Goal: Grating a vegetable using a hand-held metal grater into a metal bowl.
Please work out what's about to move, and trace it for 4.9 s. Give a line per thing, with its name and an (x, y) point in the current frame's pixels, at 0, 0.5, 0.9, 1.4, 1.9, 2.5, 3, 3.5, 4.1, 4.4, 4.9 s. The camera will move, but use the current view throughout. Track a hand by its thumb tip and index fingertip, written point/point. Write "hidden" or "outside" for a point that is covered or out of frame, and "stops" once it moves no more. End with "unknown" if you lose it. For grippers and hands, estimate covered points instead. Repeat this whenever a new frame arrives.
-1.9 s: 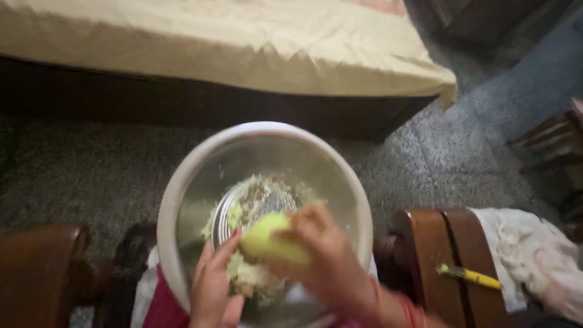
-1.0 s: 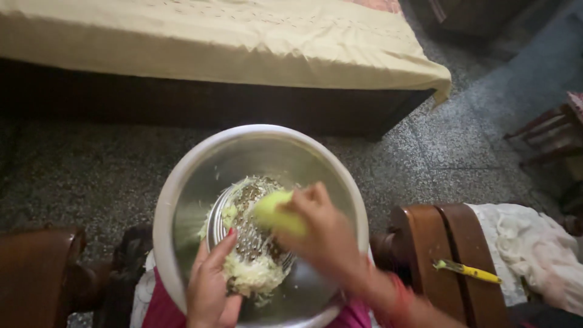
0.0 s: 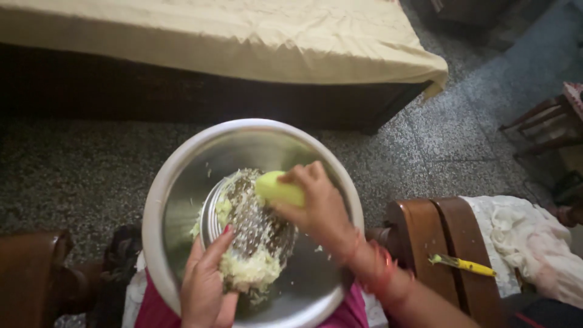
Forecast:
peeled pale green gourd piece: (281, 190) (259, 245) (259, 228) (275, 203) (258, 170) (275, 192) (260, 200) (271, 189) (281, 180) (262, 193) (272, 183)
round steel grater: (248, 228) (245, 229) (243, 228) (248, 233) (249, 233) (248, 237) (249, 231) (253, 240) (254, 235) (251, 233) (256, 241)
right hand: (269, 213)/(280, 190) (260, 255)/(262, 224) (256, 244)/(264, 215) (271, 224)/(276, 189) (245, 175)/(256, 127) (260, 199)/(274, 166) (247, 216)/(263, 180) (259, 203)/(273, 173) (258, 206)/(270, 174) (251, 212)/(268, 176) (256, 202)/(270, 168)

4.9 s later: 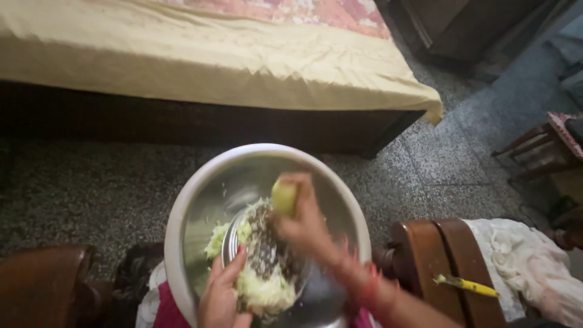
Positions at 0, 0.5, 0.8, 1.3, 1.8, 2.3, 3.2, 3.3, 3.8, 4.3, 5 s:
peeled pale green gourd piece: (284, 200) (260, 241) (270, 231) (268, 242) (290, 205) (270, 228) (271, 221) (287, 202) (265, 231) (270, 214) (260, 239)
round steel grater: (266, 257) (262, 253) (262, 253) (267, 250) (267, 256) (263, 253) (262, 249) (264, 258) (259, 257) (262, 245) (268, 248)
right hand: (269, 218)/(282, 185) (258, 250)/(273, 208) (260, 245)/(277, 200) (259, 253)/(276, 215) (267, 227)/(285, 190) (272, 227)/(287, 194) (266, 241)/(276, 204) (273, 221)/(284, 188) (257, 255)/(269, 213) (263, 233)/(276, 196) (258, 254)/(265, 210)

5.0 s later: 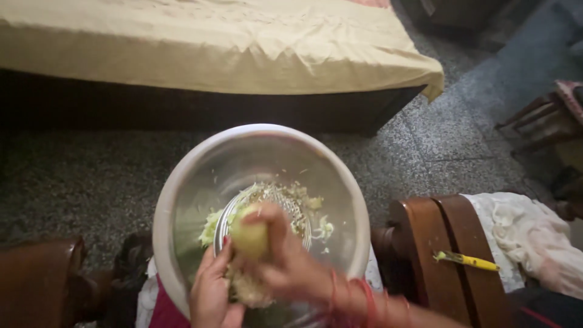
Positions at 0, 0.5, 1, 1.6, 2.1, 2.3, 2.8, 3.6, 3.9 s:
peeled pale green gourd piece: (251, 233) (274, 199) (266, 206) (266, 208) (271, 196) (254, 218) (265, 197) (271, 244) (272, 235)
round steel grater: (261, 241) (258, 254) (255, 250) (259, 253) (257, 253) (257, 247) (257, 254) (255, 250) (252, 244)
right hand: (249, 248)/(253, 203) (257, 223)/(266, 186) (255, 231)/(268, 187) (251, 223)/(262, 183) (256, 217)/(268, 179) (248, 228)/(256, 187) (251, 211)/(265, 172) (255, 257)/(261, 236) (256, 253)/(263, 239)

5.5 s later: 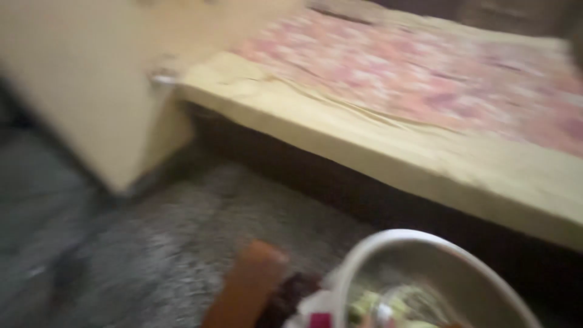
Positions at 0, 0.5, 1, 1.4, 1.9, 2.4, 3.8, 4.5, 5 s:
peeled pale green gourd piece: hidden hidden outside outside outside (427, 318) outside outside outside

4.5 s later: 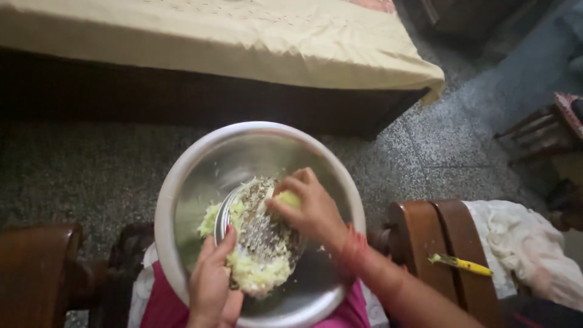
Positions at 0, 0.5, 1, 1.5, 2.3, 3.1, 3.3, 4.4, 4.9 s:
peeled pale green gourd piece: (286, 200) (266, 230) (272, 211) (279, 196) (264, 215) (262, 237) (278, 193) (293, 177) (297, 198)
right hand: (264, 211)/(273, 199) (255, 231)/(259, 216) (258, 212)/(265, 202) (261, 202)/(268, 193) (247, 213)/(254, 205) (242, 230)/(251, 220) (262, 196)/(268, 189) (280, 176)/(286, 172) (300, 197)/(308, 177)

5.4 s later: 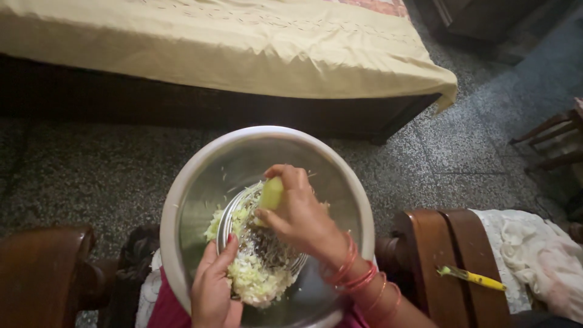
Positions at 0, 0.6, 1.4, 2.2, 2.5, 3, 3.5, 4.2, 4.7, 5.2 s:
peeled pale green gourd piece: (271, 197) (269, 216) (284, 202) (273, 245) (266, 255) (287, 203) (266, 230) (273, 222) (273, 235) (287, 208)
right hand: (264, 210)/(269, 177) (259, 231)/(262, 202) (275, 215)/(291, 197) (263, 251)/(267, 229) (266, 247)/(270, 220) (272, 221)/(277, 201) (267, 230)/(269, 208) (272, 228)/(276, 205) (267, 251)/(270, 228) (281, 222)/(282, 202)

